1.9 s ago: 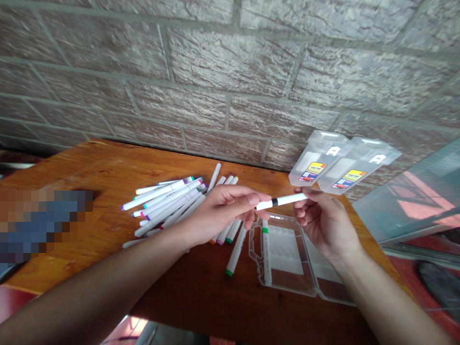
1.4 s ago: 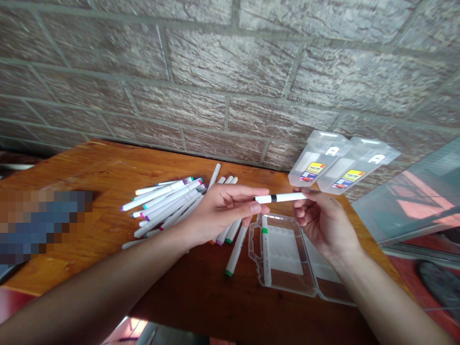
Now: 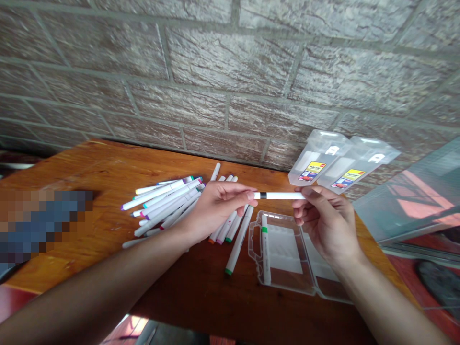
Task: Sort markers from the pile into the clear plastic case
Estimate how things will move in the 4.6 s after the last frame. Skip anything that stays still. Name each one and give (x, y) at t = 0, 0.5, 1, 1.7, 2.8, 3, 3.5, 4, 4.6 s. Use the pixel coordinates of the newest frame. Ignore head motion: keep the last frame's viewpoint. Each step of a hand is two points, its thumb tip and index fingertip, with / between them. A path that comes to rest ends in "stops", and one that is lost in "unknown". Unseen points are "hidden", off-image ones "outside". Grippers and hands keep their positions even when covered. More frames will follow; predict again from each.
white marker with black band: (277, 196) (275, 197) (276, 199) (274, 202) (274, 216) (275, 215) (273, 213) (274, 214) (269, 207)
left hand: (259, 195)/(260, 197) (259, 198)/(256, 198) (259, 200)/(256, 196) (260, 202)/(257, 199) (265, 216)/(265, 216) (264, 215)/(264, 215) (265, 212)/(262, 213) (265, 215)/(266, 214) (261, 199)/(259, 203)
right hand: (302, 190)/(299, 191) (300, 193)/(296, 195) (288, 199)/(286, 198) (279, 204)/(279, 199) (265, 217)/(268, 215) (266, 218)/(268, 212) (266, 219)/(268, 212) (266, 219)/(266, 212) (272, 211)/(271, 209)

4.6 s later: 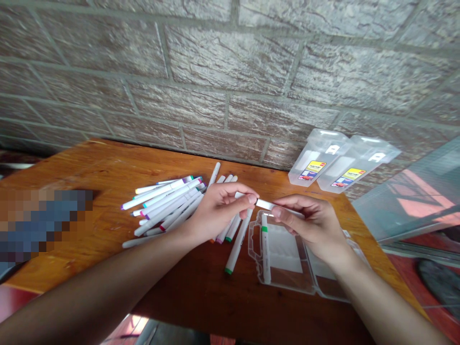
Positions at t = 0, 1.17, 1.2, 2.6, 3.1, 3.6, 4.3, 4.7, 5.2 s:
white marker with black band: (269, 206) (262, 193) (262, 193) (268, 195) (273, 192) stops
left hand: (260, 198)/(259, 202) (246, 184)/(248, 187) (246, 184)/(248, 187) (253, 187)/(252, 191) (254, 190)/(259, 189) (251, 194)/(266, 186) (255, 197)/(267, 185) (256, 196)/(266, 187) (256, 193)/(260, 186)
right hand: (271, 211)/(271, 208) (292, 201)/(284, 194) (292, 200)/(284, 194) (285, 201)/(282, 192) (297, 190)/(293, 189) stops

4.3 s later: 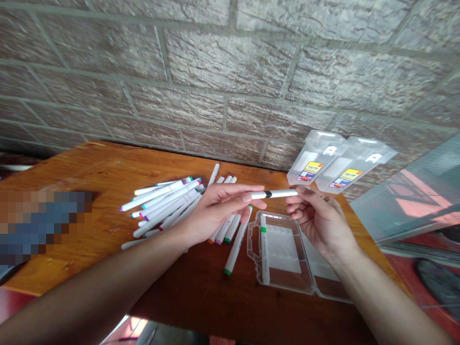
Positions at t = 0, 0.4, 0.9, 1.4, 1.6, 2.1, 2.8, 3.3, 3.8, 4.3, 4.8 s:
white marker with black band: (275, 194) (275, 194) (273, 193) (273, 194) (274, 195) (275, 204) (275, 212) (275, 212) (274, 211) (272, 207) (271, 204)
left hand: (254, 198)/(265, 186) (255, 196)/(265, 188) (255, 194)/(259, 187) (256, 194)/(258, 192) (256, 196)/(258, 193) (260, 205)/(258, 203) (262, 214)/(261, 214) (262, 214)/(261, 214) (261, 211)/(259, 213) (258, 205)/(257, 204) (259, 200)/(256, 200)
right hand: (298, 189)/(294, 191) (297, 189)/(294, 190) (297, 189)/(294, 190) (294, 192)/(291, 191) (290, 194)/(288, 193) (273, 207)/(279, 203) (266, 216)/(275, 213) (266, 216)/(274, 214) (267, 215)/(272, 212) (269, 212)/(271, 206) (272, 208)/(272, 201)

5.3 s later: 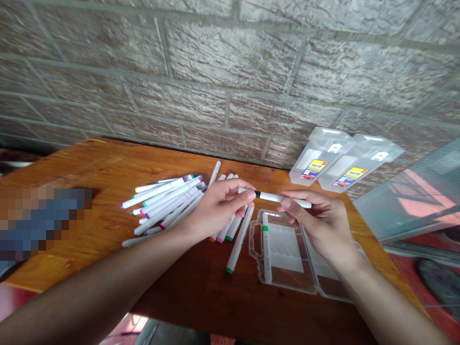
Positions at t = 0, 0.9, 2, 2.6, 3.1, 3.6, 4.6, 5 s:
white marker with black band: (274, 197) (271, 191) (277, 187) (281, 187) (281, 189) (281, 189) (283, 192) (283, 192)
left hand: (261, 193)/(256, 198) (255, 187)/(251, 197) (248, 183)/(259, 180) (256, 192)/(269, 178) (261, 196)/(273, 182) (257, 190)/(265, 184) (258, 195)/(268, 187) (262, 199)/(269, 187)
right hand: (282, 202)/(279, 194) (302, 189)/(292, 191) (311, 183)/(298, 182) (307, 177)/(303, 184) (303, 179)/(299, 185) (309, 181)/(299, 183) (314, 177)/(303, 182) (313, 178)/(303, 182)

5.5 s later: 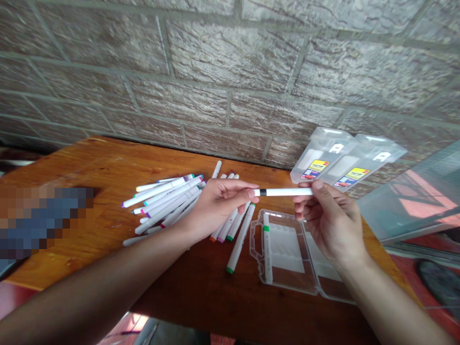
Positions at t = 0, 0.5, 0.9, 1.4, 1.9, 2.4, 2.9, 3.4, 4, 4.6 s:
white marker with black band: (280, 192) (278, 199) (278, 211) (278, 213) (277, 212) (273, 209) (271, 202) (267, 195) (266, 192) (268, 191)
left hand: (261, 194)/(262, 190) (261, 198)/(259, 197) (264, 211)/(264, 211) (263, 214)/(265, 216) (264, 213)/(266, 213) (265, 205)/(265, 206) (259, 192)/(258, 198) (251, 186)/(251, 189) (249, 182)/(249, 185) (248, 182)/(249, 184)
right hand: (314, 183)/(301, 185) (284, 200)/(286, 196) (270, 215)/(274, 209) (268, 216)/(274, 216) (268, 215)/(271, 213) (270, 212)/(272, 209) (276, 206)/(277, 205) (288, 201)/(286, 198) (298, 196)/(292, 191) (304, 196)/(296, 187)

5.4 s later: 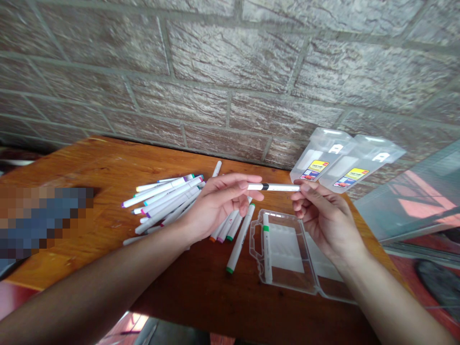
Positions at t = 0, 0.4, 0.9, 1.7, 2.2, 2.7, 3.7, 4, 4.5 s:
white marker with black band: (275, 187) (276, 188) (276, 189) (275, 192) (277, 201) (279, 209) (276, 206) (274, 200) (270, 194)
left hand: (249, 185)/(261, 179) (250, 189)/(265, 181) (252, 188)/(263, 182) (258, 191)/(261, 188) (263, 202)/(263, 199) (267, 212)/(269, 213) (263, 204)/(264, 202) (260, 198)/(259, 197) (259, 189)/(257, 195)
right hand: (301, 186)/(297, 183) (301, 186)/(297, 183) (302, 187)/(299, 184) (303, 190)/(301, 188) (278, 204)/(283, 199) (270, 214)/(279, 210) (272, 210)/(277, 204) (276, 205)/(278, 200) (290, 198)/(286, 193)

